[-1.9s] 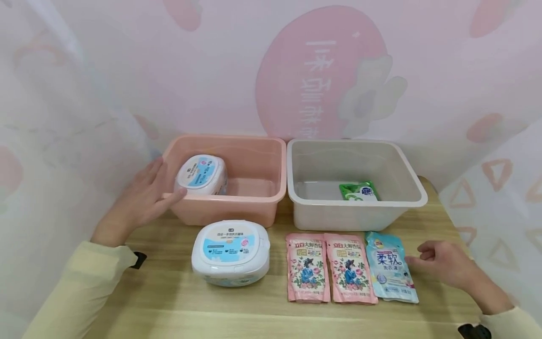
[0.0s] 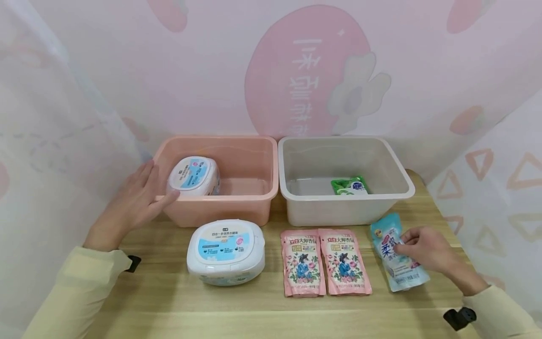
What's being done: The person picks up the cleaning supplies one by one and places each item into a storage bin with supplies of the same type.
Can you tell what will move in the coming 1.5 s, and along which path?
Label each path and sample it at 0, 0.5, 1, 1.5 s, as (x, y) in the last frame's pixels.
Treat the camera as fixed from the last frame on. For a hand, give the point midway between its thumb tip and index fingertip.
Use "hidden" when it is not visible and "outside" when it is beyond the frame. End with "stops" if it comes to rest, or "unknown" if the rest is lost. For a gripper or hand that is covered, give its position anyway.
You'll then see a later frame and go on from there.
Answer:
light blue detergent pouch: (398, 252) (439, 233) (469, 190) (447, 146)
right hand: (385, 247) (427, 229) (456, 188) (437, 144)

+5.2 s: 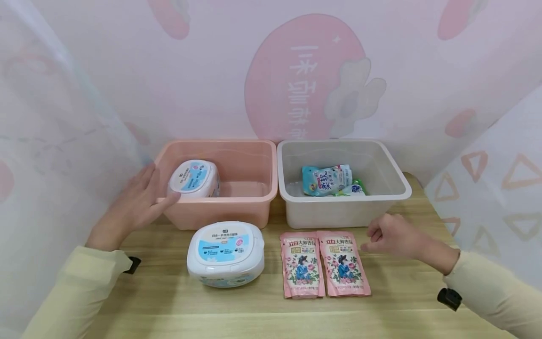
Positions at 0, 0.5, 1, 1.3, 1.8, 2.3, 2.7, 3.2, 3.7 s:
pink detergent pouch: (343, 265) (343, 265) (344, 264) (344, 264) (344, 264) (350, 264) (358, 256) (368, 239) (373, 210)
right hand: (354, 245) (344, 261) (344, 262) (342, 262) (340, 261) (341, 259) (348, 254) (361, 239) (368, 211)

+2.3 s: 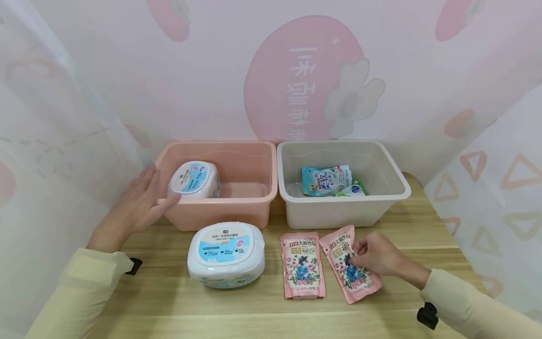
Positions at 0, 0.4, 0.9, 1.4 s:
pink detergent pouch: (350, 264) (358, 256) (368, 239) (373, 210)
right hand: (341, 260) (348, 254) (360, 238) (368, 211)

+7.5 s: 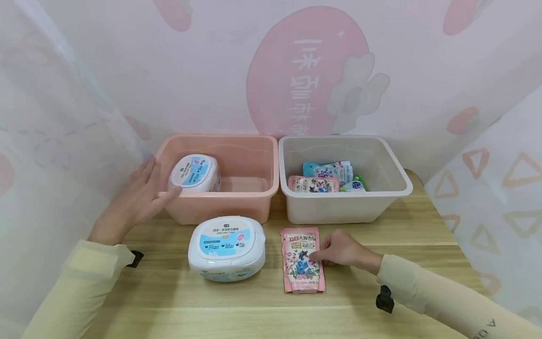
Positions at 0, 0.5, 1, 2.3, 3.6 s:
pink detergent pouch: (302, 260) (303, 259) (303, 259) (339, 243) (357, 177)
right hand: (305, 258) (304, 258) (300, 256) (335, 241) (353, 174)

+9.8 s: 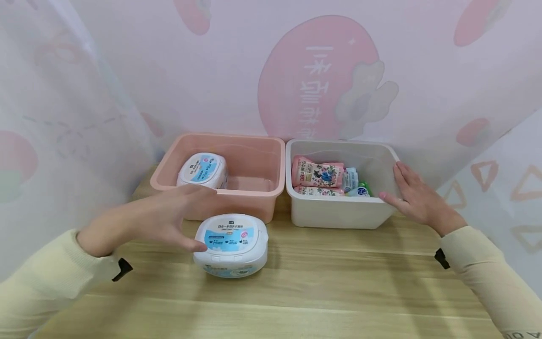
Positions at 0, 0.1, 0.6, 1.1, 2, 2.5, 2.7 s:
left hand: (209, 221) (215, 227) (221, 235) (227, 237) (229, 239) (228, 233) (229, 227)

